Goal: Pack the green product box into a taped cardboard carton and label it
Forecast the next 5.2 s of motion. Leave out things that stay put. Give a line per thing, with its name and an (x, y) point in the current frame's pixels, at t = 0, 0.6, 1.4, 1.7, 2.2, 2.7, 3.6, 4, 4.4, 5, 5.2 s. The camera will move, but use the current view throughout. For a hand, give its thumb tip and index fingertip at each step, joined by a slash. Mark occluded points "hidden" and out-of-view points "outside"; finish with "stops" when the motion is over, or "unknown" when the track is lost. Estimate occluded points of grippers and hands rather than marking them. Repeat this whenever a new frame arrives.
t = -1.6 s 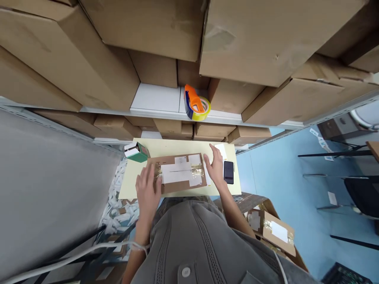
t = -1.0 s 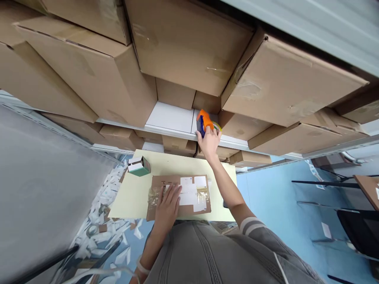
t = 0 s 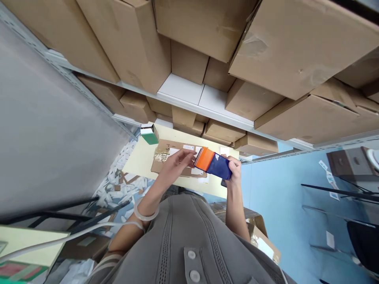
brown cardboard carton: (176, 159) (176, 159) (176, 159) (176, 159) (176, 159) (178, 162) (180, 162) (189, 168) (195, 170) (190, 165) (179, 164)
orange and blue tape dispenser: (213, 163) (198, 171) (191, 154) (191, 151) (190, 148) (186, 149) (194, 159) (194, 165) (205, 162) (207, 162) (193, 161)
left hand: (193, 154)/(196, 155) (174, 166)/(174, 168) (124, 143)/(127, 148) (139, 149)/(141, 154) (156, 153)/(156, 159) (154, 155)/(156, 151) (171, 167)/(168, 143) (174, 171)/(171, 151) (177, 173)/(174, 160) (177, 167)/(176, 160) (162, 159)/(163, 160)
right hand: (230, 161)/(226, 168) (208, 167)/(210, 173) (187, 147)/(196, 154) (186, 142)/(196, 151) (183, 138)/(194, 147) (182, 138)/(194, 147) (194, 153)/(205, 162) (196, 157)/(204, 165) (209, 157)/(213, 165) (212, 155)/(212, 160) (197, 154)/(198, 158)

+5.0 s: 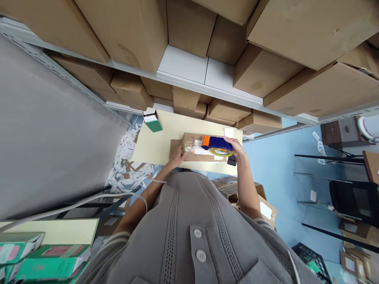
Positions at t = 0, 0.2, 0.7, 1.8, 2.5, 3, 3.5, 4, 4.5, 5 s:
brown cardboard carton: (198, 148) (187, 148) (182, 149) (186, 148) (186, 148) (186, 148) (186, 148) (186, 148) (183, 148) (189, 149)
orange and blue tape dispenser: (217, 144) (204, 144) (196, 147) (225, 146) (219, 146) (223, 148) (214, 92) (206, 71) stops
left hand: (188, 152)/(185, 145) (171, 145)/(171, 146) (175, 135)/(174, 134) (173, 135)/(170, 135) (174, 135)/(171, 136) (174, 135)/(171, 136) (173, 135)/(171, 135) (172, 135)/(171, 135) (178, 135)/(177, 133) (187, 136)/(186, 135)
right hand: (223, 137)/(222, 142) (209, 137)/(208, 141) (199, 141)/(202, 147) (225, 140)/(233, 144) (220, 138)/(229, 145) (221, 141)/(225, 149) (224, 94)/(223, 96) (211, 78)/(215, 73) (187, 136)/(187, 133) (205, 133)/(205, 133)

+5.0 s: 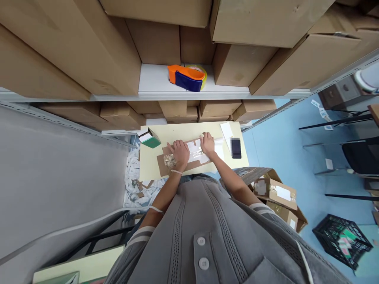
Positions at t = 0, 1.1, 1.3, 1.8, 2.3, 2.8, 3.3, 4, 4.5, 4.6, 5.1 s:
brown cardboard carton: (191, 155) (190, 152) (196, 150) (202, 142) (197, 144) (190, 155) (187, 156) (187, 156) (187, 156) (189, 156) (188, 162)
left hand: (185, 144)/(184, 143) (155, 153)/(164, 153) (154, 146)/(166, 147) (161, 144)/(176, 147) (150, 149)/(158, 144) (158, 151)/(169, 151) (157, 154)/(160, 154) (187, 169)/(188, 155) (187, 161)/(188, 154) (186, 161)/(187, 155) (186, 179)/(188, 174)
right hand: (202, 136)/(202, 135) (220, 141)/(212, 146) (234, 140)/(222, 144) (249, 143)/(235, 150) (241, 139)/(231, 145) (220, 150)/(214, 150) (218, 144)/(218, 141) (204, 150)/(200, 142) (203, 156)/(198, 143) (201, 155)/(198, 144) (199, 150)/(199, 147)

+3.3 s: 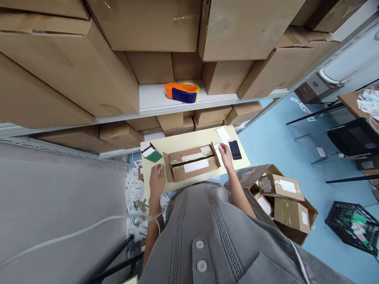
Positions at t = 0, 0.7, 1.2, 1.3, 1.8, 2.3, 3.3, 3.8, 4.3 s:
brown cardboard carton: (192, 163) (191, 163) (191, 163) (192, 163) (193, 169) (187, 191) outside outside outside
left hand: (163, 165)/(165, 165) (193, 176)/(192, 162) (192, 168)/(191, 162) (191, 168)/(191, 162) (194, 186)/(195, 181) (185, 224)/(186, 212) outside outside outside
right hand: (219, 146)/(218, 144) (206, 154)/(201, 148) (207, 161)/(199, 150) (205, 160)/(199, 150) (202, 155)/(201, 153) (189, 168)/(191, 163) outside outside outside

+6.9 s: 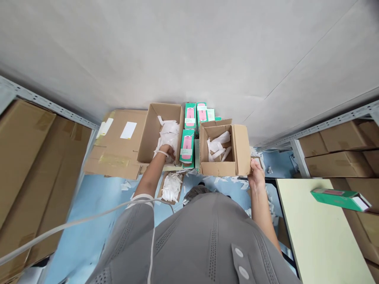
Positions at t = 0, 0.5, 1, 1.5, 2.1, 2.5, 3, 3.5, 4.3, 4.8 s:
brown cardboard carton: (222, 148) (223, 149) (221, 150) (223, 151) (224, 150) (226, 150) (225, 150) (228, 151) (325, 212) (378, 261)
bunch of white paper strips: hidden (170, 131) (207, 127) (221, 149) stops
right hand: (251, 161)/(251, 161) (251, 162)/(251, 162) (251, 161)/(251, 161) (253, 163)/(252, 164) (254, 163)/(253, 164) (254, 163)/(254, 163) (253, 162)/(253, 162) (260, 166)/(258, 167) (368, 262)/(354, 255) outside

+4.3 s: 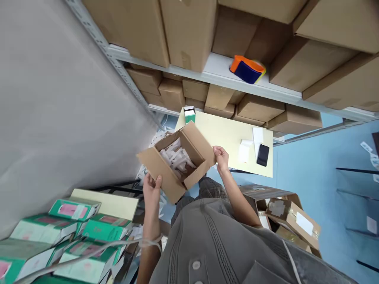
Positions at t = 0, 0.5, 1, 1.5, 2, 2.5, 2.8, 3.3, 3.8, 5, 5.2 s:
brown cardboard carton: (178, 159) (220, 133) (219, 134) (221, 133) (222, 133) (223, 134) (223, 132) (222, 133) (222, 134) (222, 134) (224, 132)
green product box: (189, 114) (189, 114) (189, 114) (190, 117) (187, 118) (200, 113) (223, 133) (216, 142) (209, 142) (218, 138) (218, 138)
left hand: (162, 174)/(156, 168) (218, 149)/(214, 148) (202, 140)/(196, 139) (194, 118)/(195, 105) (187, 116)/(185, 109) (194, 105)/(190, 98) (225, 126)/(221, 119) (220, 137)/(212, 131) (209, 139)/(206, 137) (220, 144)/(221, 140) (214, 137)/(216, 129)
right hand: (214, 148)/(213, 149) (246, 115)/(244, 117) (239, 127)/(246, 124) (237, 147)/(246, 136) (242, 147)/(249, 137) (244, 146)/(249, 137) (243, 148)/(247, 139) (244, 148)/(246, 143) (245, 148)/(246, 144) (246, 137)/(245, 131) (245, 137)/(245, 131)

